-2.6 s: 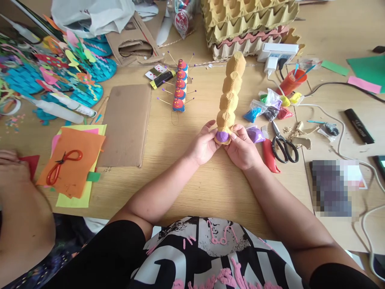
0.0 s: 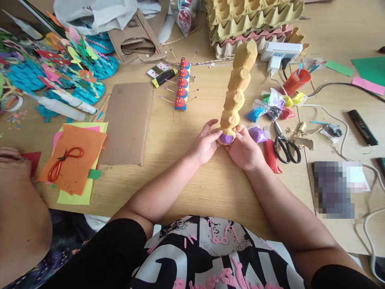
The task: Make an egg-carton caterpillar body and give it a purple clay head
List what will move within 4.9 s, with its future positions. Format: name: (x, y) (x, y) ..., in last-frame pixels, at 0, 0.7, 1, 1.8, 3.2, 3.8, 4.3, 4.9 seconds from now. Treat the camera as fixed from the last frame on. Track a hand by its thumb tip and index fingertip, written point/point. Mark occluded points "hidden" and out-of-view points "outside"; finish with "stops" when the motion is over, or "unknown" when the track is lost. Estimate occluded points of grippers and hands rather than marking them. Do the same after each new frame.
right hand: (234, 133)/(238, 131) (227, 139)/(237, 131) (228, 138)/(238, 131) (230, 137)/(238, 133) (234, 135)/(239, 134) stops

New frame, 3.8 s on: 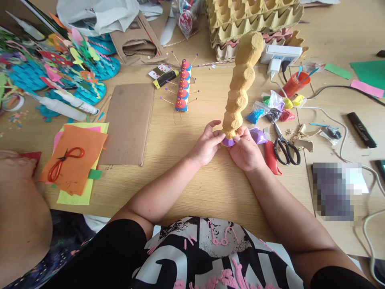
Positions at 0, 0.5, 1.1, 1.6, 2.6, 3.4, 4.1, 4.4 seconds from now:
yellow egg-carton strip with purple clay head: (240, 89) (239, 90) (241, 89) (239, 89) (240, 90) (237, 92) (235, 97) (235, 98)

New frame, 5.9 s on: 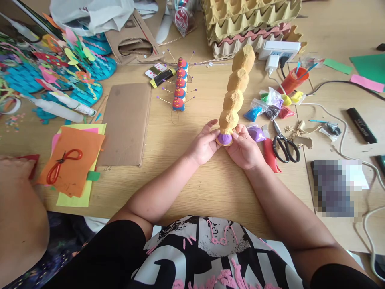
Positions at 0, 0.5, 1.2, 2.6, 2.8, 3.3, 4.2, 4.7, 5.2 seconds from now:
yellow egg-carton strip with purple clay head: (235, 94) (232, 95) (225, 102) (224, 111) stops
small plastic bag of purple clay: (256, 133) (256, 133) (256, 133) (256, 133) (247, 130) (238, 131) (231, 135) stops
left hand: (221, 129)/(218, 120) (220, 127)/(218, 118) (218, 122)/(214, 119) (226, 136)/(224, 131) (226, 133)/(224, 126) (220, 128)/(222, 126) (223, 132)/(223, 128) (226, 132)/(221, 134) (226, 132)/(222, 133)
right hand: (232, 133)/(238, 132) (230, 134)/(237, 133) (219, 140)/(226, 126) (235, 138)/(232, 123) (246, 132)/(248, 120) (236, 134)/(240, 112) (223, 140)/(229, 115) (224, 138)/(226, 117) (226, 137)/(225, 118)

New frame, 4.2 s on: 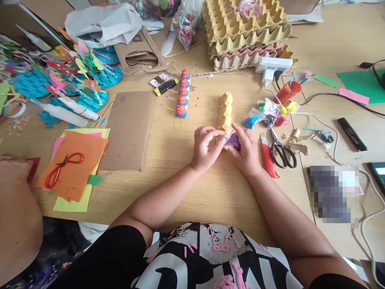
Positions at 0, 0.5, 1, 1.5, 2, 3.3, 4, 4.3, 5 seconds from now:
small plastic bag of purple clay: (232, 141) (233, 141) (233, 142) (241, 141) (241, 140) (233, 139) (239, 142) (237, 146) (254, 136)
left hand: (224, 138)/(224, 135) (226, 138)/(222, 140) (226, 138)/(222, 139) (228, 140)/(226, 142) (229, 143)/(233, 145) (222, 136)/(219, 141) (229, 141)/(229, 135) (233, 145)/(232, 141) (218, 132)/(217, 133)
right hand: (224, 145)/(229, 123) (225, 144)/(226, 125) (226, 143)/(225, 126) (229, 144)/(233, 130) (239, 147)/(239, 146) (224, 147)/(228, 130) (233, 144)/(234, 142) (237, 142)/(234, 146) (249, 133)/(248, 136)

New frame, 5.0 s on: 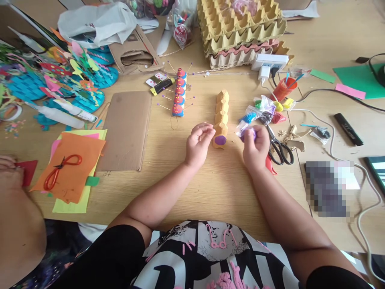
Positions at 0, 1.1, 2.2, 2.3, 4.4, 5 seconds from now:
small plastic bag of purple clay: (247, 132) (232, 138) hidden hidden (250, 137) (250, 137)
left hand: (215, 130)/(213, 131) (225, 139)/(213, 129) (200, 131)/(222, 132) (203, 134)/(225, 134) (223, 146)/(222, 134) (223, 146)/(222, 134)
right hand: (245, 130)/(245, 134) (228, 139)/(226, 139) (230, 135)/(229, 133) (227, 137)/(226, 136) unknown

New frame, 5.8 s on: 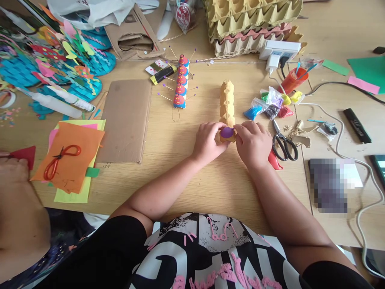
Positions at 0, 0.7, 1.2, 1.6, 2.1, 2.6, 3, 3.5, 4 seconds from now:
yellow egg-carton strip with purple clay head: (227, 111) (228, 95) (236, 93) (228, 88) (232, 88) (235, 90) (236, 91) stops
left hand: (227, 141)/(227, 130) (227, 134)/(227, 124) (225, 130)/(221, 123) (224, 123)/(228, 126) (224, 123)/(227, 127) (222, 124)/(227, 127) stops
right hand: (238, 130)/(233, 131) (241, 122)/(241, 123) (244, 127)/(248, 123) (238, 130)/(240, 128) (235, 131)/(239, 131) (233, 132)/(239, 132) (233, 133)/(240, 132) (234, 132)/(239, 131) (232, 134)/(239, 132)

